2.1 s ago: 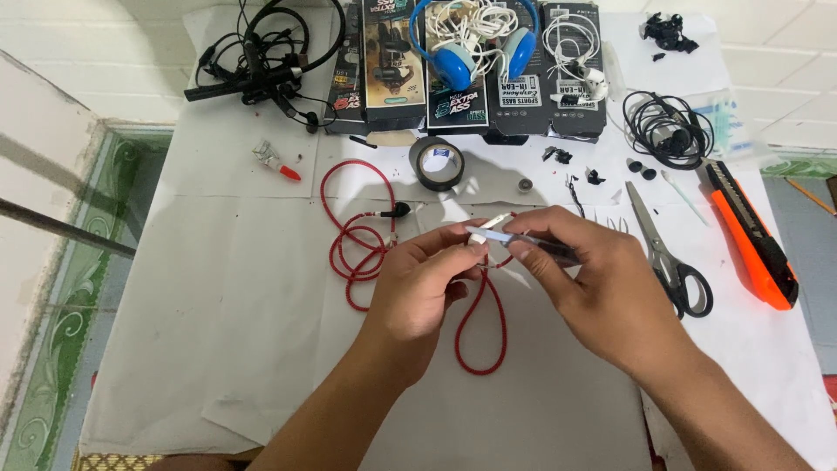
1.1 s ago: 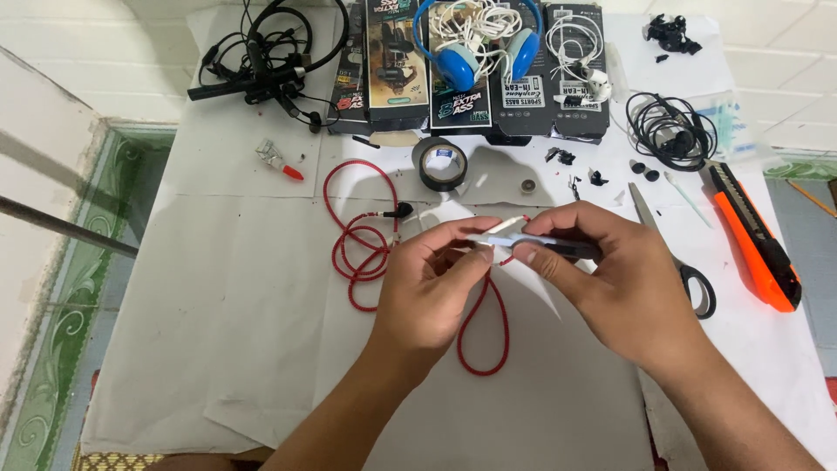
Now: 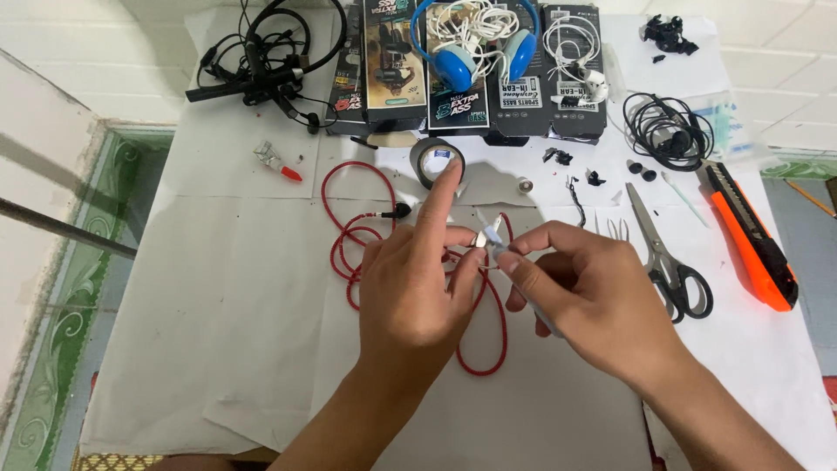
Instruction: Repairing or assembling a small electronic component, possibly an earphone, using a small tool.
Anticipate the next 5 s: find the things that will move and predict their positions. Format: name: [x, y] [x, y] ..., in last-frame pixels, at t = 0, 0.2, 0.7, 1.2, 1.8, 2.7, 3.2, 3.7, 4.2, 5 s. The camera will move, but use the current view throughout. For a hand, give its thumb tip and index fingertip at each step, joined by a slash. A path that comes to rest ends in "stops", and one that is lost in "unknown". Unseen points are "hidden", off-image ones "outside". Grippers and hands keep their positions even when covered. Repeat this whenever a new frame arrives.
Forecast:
small light blue craft knife: [507, 259] [510, 257] [510, 268] [490, 272] [491, 265] [502, 248] [512, 244] [502, 244] [507, 238] [506, 227]
left hand: [478, 259]/[453, 169] [476, 255]/[457, 171] [462, 277]/[474, 268] [465, 267]/[464, 263] [473, 265]/[476, 258] [477, 246]/[484, 236] [480, 242]/[492, 228] [478, 240]/[486, 231] [481, 238]/[485, 225] [490, 248]/[495, 231]
right hand: [510, 268]/[505, 269] [511, 266]/[508, 268] [510, 282]/[512, 286] [498, 285]/[495, 289] [489, 274]/[500, 258] [505, 261]/[501, 253] [510, 261]/[512, 248] [496, 254]/[498, 245] [505, 243]/[488, 228] [515, 240]/[498, 232]

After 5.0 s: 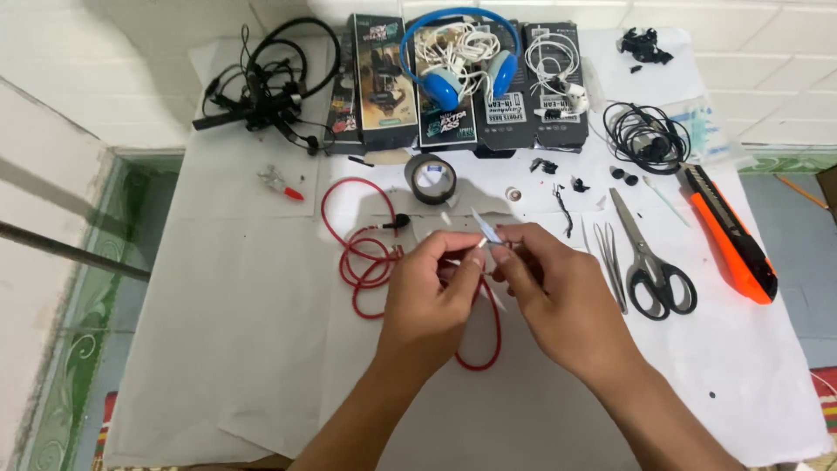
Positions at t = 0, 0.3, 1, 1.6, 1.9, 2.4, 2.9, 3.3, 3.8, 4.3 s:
left hand: [481, 262]/[485, 245] [484, 269]/[493, 255] [470, 252]/[476, 244] [471, 254]/[478, 241] [464, 251]/[469, 236] stops
right hand: [503, 254]/[488, 247] [503, 267]/[493, 256] [492, 260]/[478, 247] [499, 260]/[489, 232] [487, 258]/[482, 234] [497, 250]/[495, 235] [489, 263]/[484, 243] [494, 259]/[489, 243] [493, 255]/[489, 243] [482, 266]/[479, 247]

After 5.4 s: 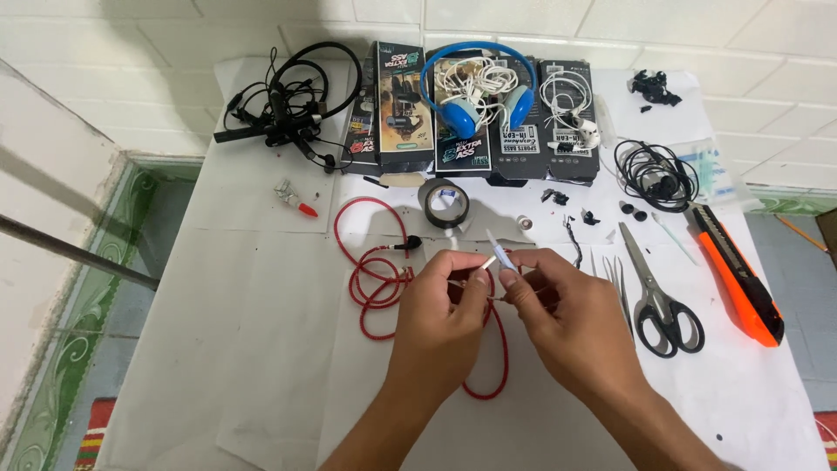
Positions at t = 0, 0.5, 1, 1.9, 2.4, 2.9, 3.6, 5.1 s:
small light blue craft knife: [507, 266] [508, 265] [506, 276] [515, 258] [543, 267] [548, 267] [547, 270] [559, 261]
left hand: [484, 278]/[492, 270] [482, 278]/[489, 270] [481, 278]/[490, 261] [468, 254]/[498, 261] [486, 269]/[492, 265] [501, 282]/[512, 259] [497, 276]/[505, 264] [470, 253]/[486, 237]
right hand: [508, 283]/[505, 265] [507, 283]/[500, 267] [507, 284]/[498, 268] [517, 274]/[496, 268] [512, 278]/[505, 285] [516, 272]/[512, 274] [515, 275]/[511, 273] [535, 270]/[524, 250]

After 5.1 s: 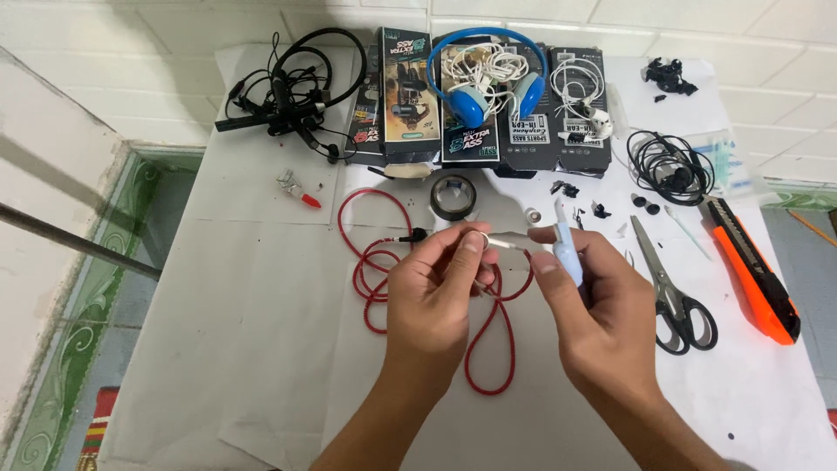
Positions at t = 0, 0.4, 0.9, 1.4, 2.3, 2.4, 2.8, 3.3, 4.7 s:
small light blue craft knife: [568, 255] [552, 264] [549, 258] [543, 266] [516, 259] [507, 263] [510, 260] [515, 257] [521, 252]
left hand: [476, 246]/[492, 230] [487, 249]/[499, 230] [474, 244]/[494, 231] [473, 243]/[495, 216] [459, 237]/[504, 241] [464, 237]/[513, 240] [486, 249]/[518, 231] [479, 246]/[495, 240] [487, 250]/[504, 245]
right hand: [542, 264]/[531, 243] [521, 274]/[501, 279] [522, 273]/[502, 282] [507, 292]/[495, 291] [530, 277]/[517, 267] [517, 276]/[505, 273] [516, 276]/[507, 267] [523, 274]/[514, 263] [530, 273]/[520, 262]

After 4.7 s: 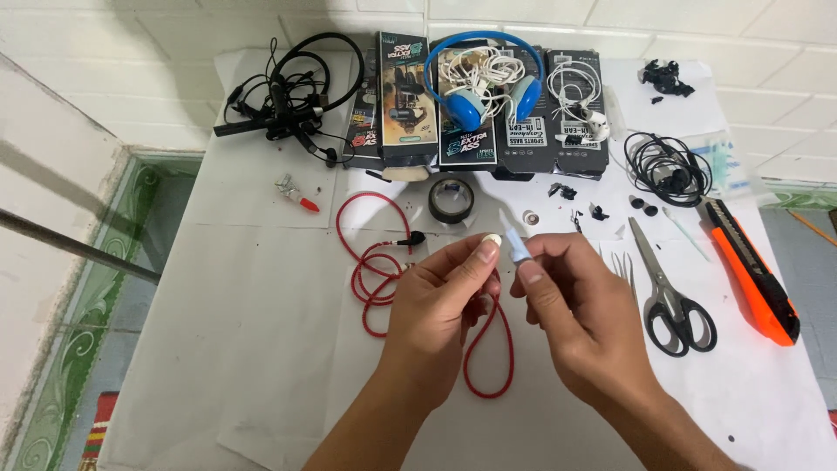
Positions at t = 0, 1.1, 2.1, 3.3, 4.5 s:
small light blue craft knife: [521, 254] [512, 259] [527, 251] [584, 266] [591, 266]
left hand: [486, 252]/[503, 247] [483, 252]/[498, 247] [492, 261]/[506, 242] [519, 275]/[515, 245] [526, 283]/[526, 262]

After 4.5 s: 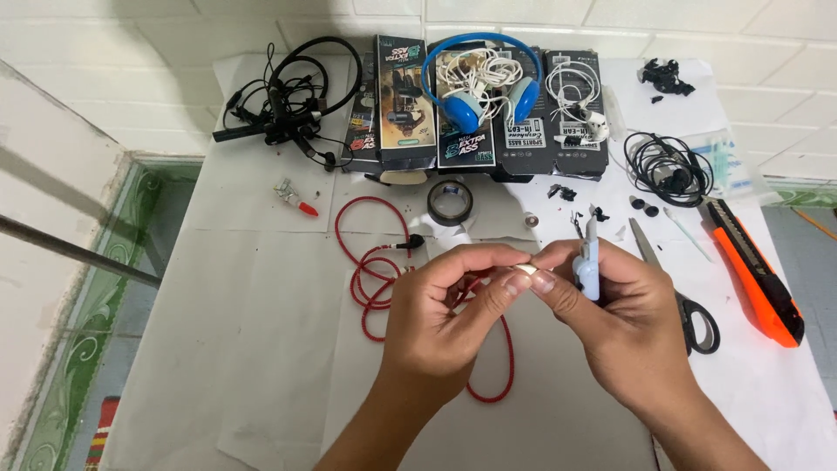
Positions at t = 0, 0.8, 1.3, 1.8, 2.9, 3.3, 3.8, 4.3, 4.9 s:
small light blue craft knife: [590, 268] [507, 266] [519, 260] [514, 263] [517, 260] [525, 253] [522, 255] [503, 271] [499, 274]
left hand: [524, 285]/[525, 264] [472, 249]/[491, 241] [485, 259]/[506, 249] [484, 261]/[496, 240] [496, 268]/[501, 244] [493, 268]/[501, 244] [474, 257]/[484, 226] [464, 261]/[466, 249] [465, 267]/[465, 254]
right hand: [535, 282]/[528, 268] [522, 280]/[501, 271] [528, 280]/[513, 259] [521, 284]/[510, 266] [525, 281]/[514, 260] [531, 274]/[523, 256] [529, 277]/[524, 262] [510, 291]/[509, 271] [502, 293]/[501, 270]

